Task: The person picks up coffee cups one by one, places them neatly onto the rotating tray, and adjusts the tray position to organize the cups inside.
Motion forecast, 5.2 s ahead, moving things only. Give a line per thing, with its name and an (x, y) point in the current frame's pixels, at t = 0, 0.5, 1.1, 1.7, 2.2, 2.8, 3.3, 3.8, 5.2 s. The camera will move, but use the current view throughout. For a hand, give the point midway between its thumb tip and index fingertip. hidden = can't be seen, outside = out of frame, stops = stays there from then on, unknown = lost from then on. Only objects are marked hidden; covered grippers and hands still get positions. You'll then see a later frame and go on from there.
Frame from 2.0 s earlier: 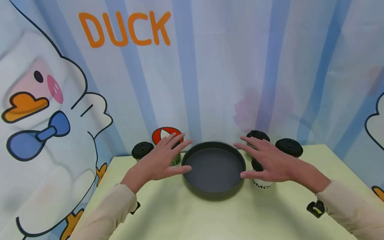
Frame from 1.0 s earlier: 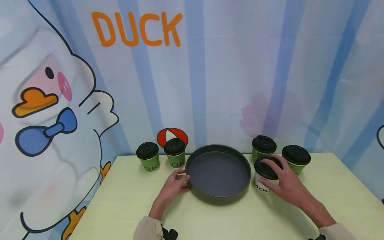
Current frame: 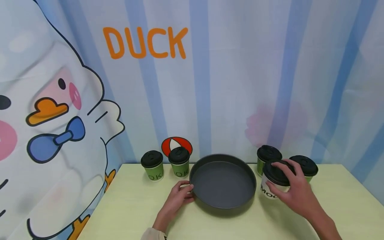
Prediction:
white coffee cup with black lid: (275, 181) (238, 180) (221, 191) (219, 191) (220, 190) (220, 190) (212, 188) (210, 187) (204, 183)
right hand: (263, 171) (230, 170) (211, 184) (210, 184) (241, 169) (248, 181) (245, 191) (244, 188) (245, 186)

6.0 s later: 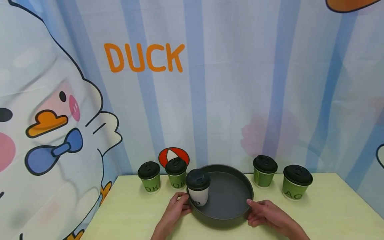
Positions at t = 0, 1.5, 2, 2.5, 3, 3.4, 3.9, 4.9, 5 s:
green coffee cup with black lid: (296, 182) (296, 182) (296, 182) (296, 182) (294, 183) (294, 187) (294, 188) (280, 172) (275, 174)
right hand: (242, 200) (249, 189) (278, 164) (287, 166) (281, 174) (281, 176) (282, 176) (270, 165) (264, 166)

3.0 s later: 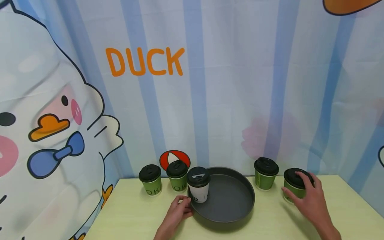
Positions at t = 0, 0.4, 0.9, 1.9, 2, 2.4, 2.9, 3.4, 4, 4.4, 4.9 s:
green coffee cup with black lid: (296, 185) (296, 190) (296, 190) (282, 175) (276, 176) (251, 187) (227, 197) (214, 201) stops
right hand: (282, 176) (283, 178) (283, 178) (271, 167) (265, 168) (242, 177) (219, 185) (205, 191) (202, 194) (202, 194) (214, 182)

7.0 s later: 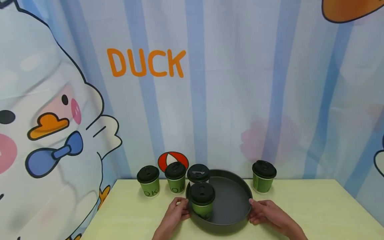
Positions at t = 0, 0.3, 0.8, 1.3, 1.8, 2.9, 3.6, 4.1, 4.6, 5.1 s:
green coffee cup with black lid: (202, 201) (202, 201) (200, 199) (199, 198) (198, 197) (197, 193) stops
right hand: (243, 198) (244, 193) (244, 196) (243, 198) (244, 194) (244, 198) (259, 168) (262, 165) (257, 169) (258, 170)

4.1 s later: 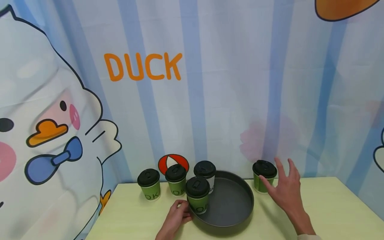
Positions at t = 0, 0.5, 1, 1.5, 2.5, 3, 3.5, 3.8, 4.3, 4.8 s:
green coffee cup with black lid: (264, 177) (264, 177) (266, 178) (266, 180) (270, 176) (261, 172) (240, 185) (230, 193) (221, 203) (219, 207)
right hand: (262, 165) (258, 169) (259, 170) (260, 171) (263, 167) (256, 165) (235, 175) (225, 183) (217, 193) (212, 198)

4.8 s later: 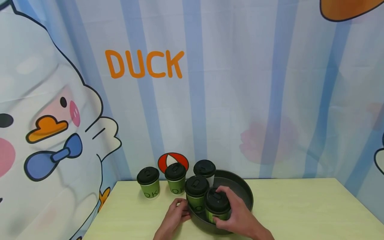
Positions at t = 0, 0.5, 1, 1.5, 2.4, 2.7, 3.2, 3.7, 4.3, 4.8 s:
white coffee cup with black lid: (205, 175) (205, 175) (205, 175) (205, 175) (205, 175) (209, 173) (210, 173) (213, 174) (215, 174) (217, 173)
green coffee cup with black lid: (197, 194) (197, 194) (197, 194) (197, 194) (197, 194) (195, 189) (195, 188) (196, 184) (197, 181) (197, 180)
green coffee cup with black lid: (218, 206) (217, 206) (217, 206) (217, 206) (217, 206) (212, 205) (210, 205) (206, 203) (203, 202) (202, 201)
right hand: (211, 197) (211, 197) (212, 198) (224, 182) (243, 193) (243, 199) (244, 195) (244, 194) (244, 194) (244, 197)

